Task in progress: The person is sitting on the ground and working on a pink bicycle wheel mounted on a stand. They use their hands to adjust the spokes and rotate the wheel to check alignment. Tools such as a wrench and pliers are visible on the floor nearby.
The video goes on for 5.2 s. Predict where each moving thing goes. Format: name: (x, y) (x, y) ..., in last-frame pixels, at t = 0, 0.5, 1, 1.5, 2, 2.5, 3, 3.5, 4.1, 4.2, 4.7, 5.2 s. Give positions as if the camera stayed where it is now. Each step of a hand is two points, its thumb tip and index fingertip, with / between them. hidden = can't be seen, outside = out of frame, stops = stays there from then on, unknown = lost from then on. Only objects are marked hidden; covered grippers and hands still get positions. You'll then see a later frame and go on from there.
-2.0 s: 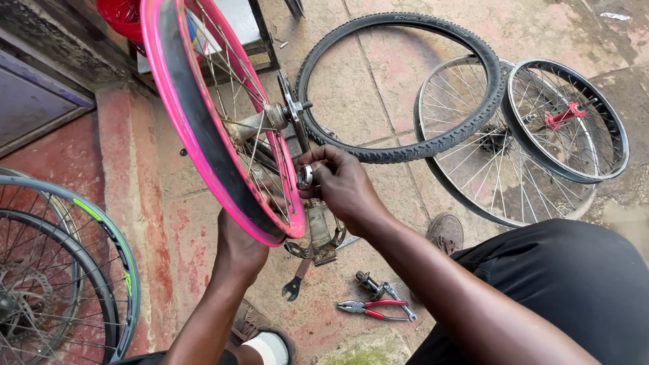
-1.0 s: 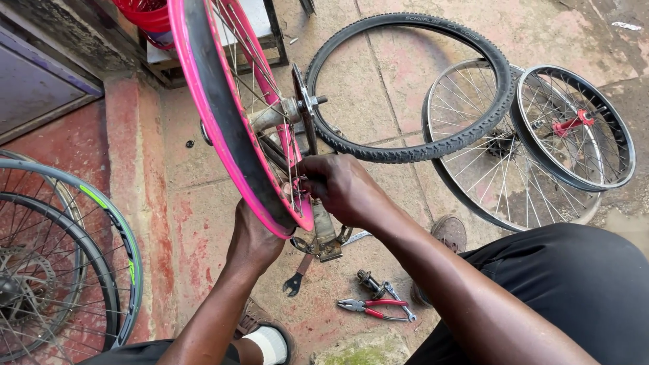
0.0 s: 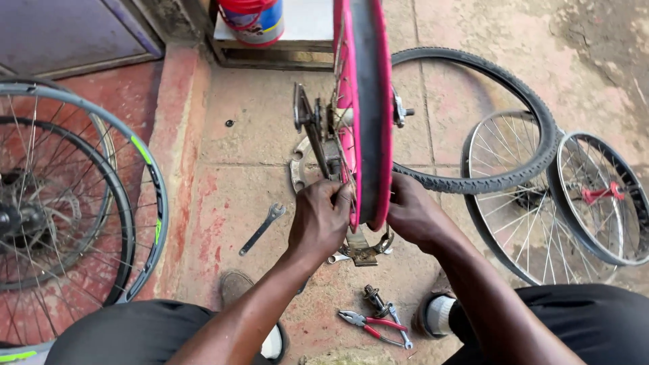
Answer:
pink bicycle wheel: (362, 112) (370, 111) (370, 109) (373, 106) (377, 100) (380, 101) (376, 102) (372, 109) (365, 110) stops
left hand: (350, 186)/(350, 221) (345, 188)/(337, 190) (346, 188)/(351, 203) (337, 186)/(344, 179) (337, 193)/(345, 193) (336, 204)/(352, 206) (342, 190)/(347, 184) (342, 208)/(346, 203) (348, 195)/(348, 196) (347, 196)/(346, 196) (347, 188)/(348, 188) (345, 183)/(348, 185)
right hand: (360, 193)/(357, 196) (367, 209)/(373, 203) (357, 199)/(365, 204) (353, 199)/(362, 184) (372, 184)/(370, 177) (347, 194)/(351, 181) (333, 188)/(339, 181) (357, 196)/(358, 189) (361, 199)/(360, 206) (356, 198)/(357, 206) (359, 182)/(360, 178) (386, 178)/(381, 176)

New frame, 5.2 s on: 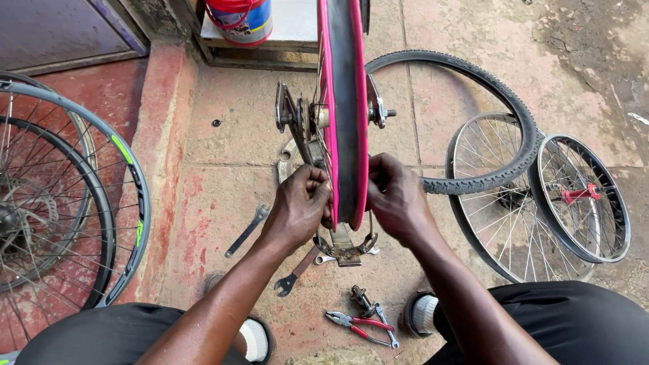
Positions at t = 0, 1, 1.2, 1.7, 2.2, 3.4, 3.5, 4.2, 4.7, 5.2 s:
left hand: (326, 183)/(330, 185) (329, 185)/(334, 191) (327, 185)/(333, 194) (321, 175)/(333, 200) (334, 188)/(336, 192) (327, 191)/(334, 212) (332, 188)/(337, 210) (305, 163)/(320, 165) (270, 153)/(288, 161) (299, 156)/(320, 168)
right hand: (367, 177)/(362, 175) (346, 185)/(341, 192) (340, 188)/(336, 195) (340, 184)/(339, 190) (343, 188)/(344, 191) (344, 193)/(342, 199) (337, 194)/(340, 200) (385, 154)/(383, 149) (393, 155)/(390, 148) (393, 157)/(388, 152)

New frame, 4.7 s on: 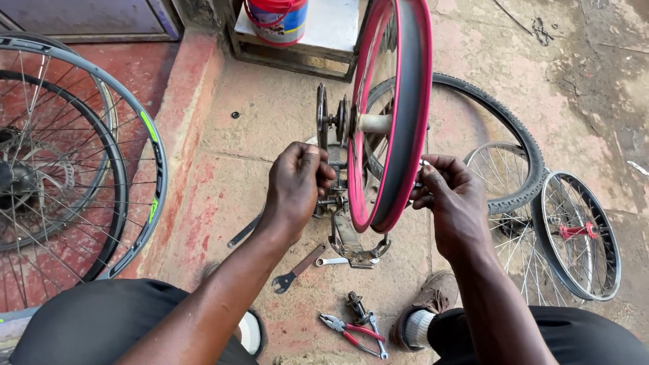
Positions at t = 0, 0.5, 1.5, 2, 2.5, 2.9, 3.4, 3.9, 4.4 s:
small round metal spoke wrench: (424, 164) (422, 168) hidden hidden hidden (451, 218) (429, 210) (411, 203) (408, 204)
left hand: (312, 148)/(326, 158) (342, 154)/(354, 168) (346, 147)/(361, 152) (368, 165)/(373, 155) (327, 169)/(337, 165) (354, 159)/(356, 175) (339, 156)/(352, 160) (349, 166)/(349, 165) (346, 180)/(344, 171)
right hand: (425, 166)/(422, 159) (424, 168)/(419, 163) (427, 179)/(412, 197) (408, 211)/(401, 220) (368, 233)/(390, 238) (397, 225)/(408, 207) (370, 243)/(406, 234) (377, 242)/(395, 243) (377, 243)/(394, 230)

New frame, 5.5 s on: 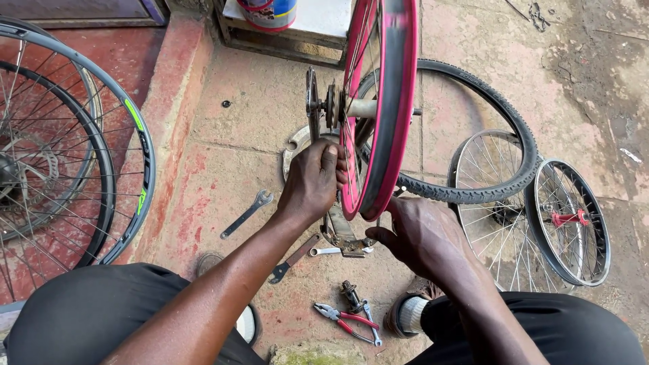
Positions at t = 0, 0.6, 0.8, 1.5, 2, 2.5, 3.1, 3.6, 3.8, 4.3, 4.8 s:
left hand: (332, 148)/(347, 157) (355, 143)/(354, 171) (361, 145)/(355, 175) (353, 163)/(354, 168) (355, 189)/(356, 181) (356, 189)/(359, 178) (340, 177)/(348, 194) (337, 169)/(347, 171) (344, 171)/(354, 179) (351, 173)/(355, 179) (352, 174)/(354, 192)
right hand: (370, 231)/(384, 219) (390, 201)/(397, 202) (388, 191)/(390, 193) (378, 181)/(376, 179) (362, 178)/(361, 179) (368, 181)/(362, 188) (370, 182)/(364, 189) (356, 186)/(359, 196) (371, 165)/(368, 171) (381, 179)/(372, 174) (362, 177)/(363, 182)

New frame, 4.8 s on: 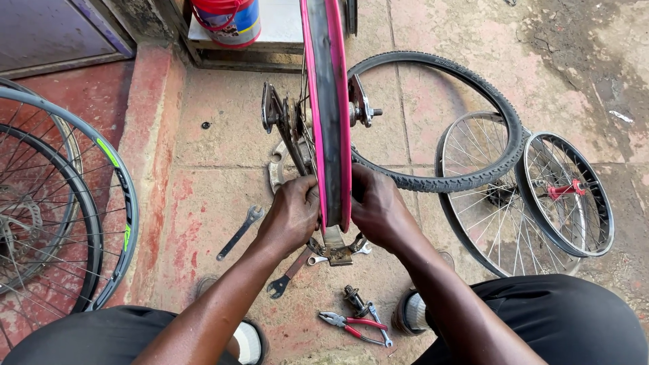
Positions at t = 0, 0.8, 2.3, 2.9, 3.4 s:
left hand: (322, 182)/(327, 200) (323, 187)/(333, 206) (311, 191)/(319, 202) (323, 192)/(337, 202) (333, 196)/(337, 198)
right hand: (327, 186)/(329, 191) (332, 192)/(335, 199) (340, 197)/(335, 199) (365, 197)/(349, 187) (345, 178)/(330, 180)

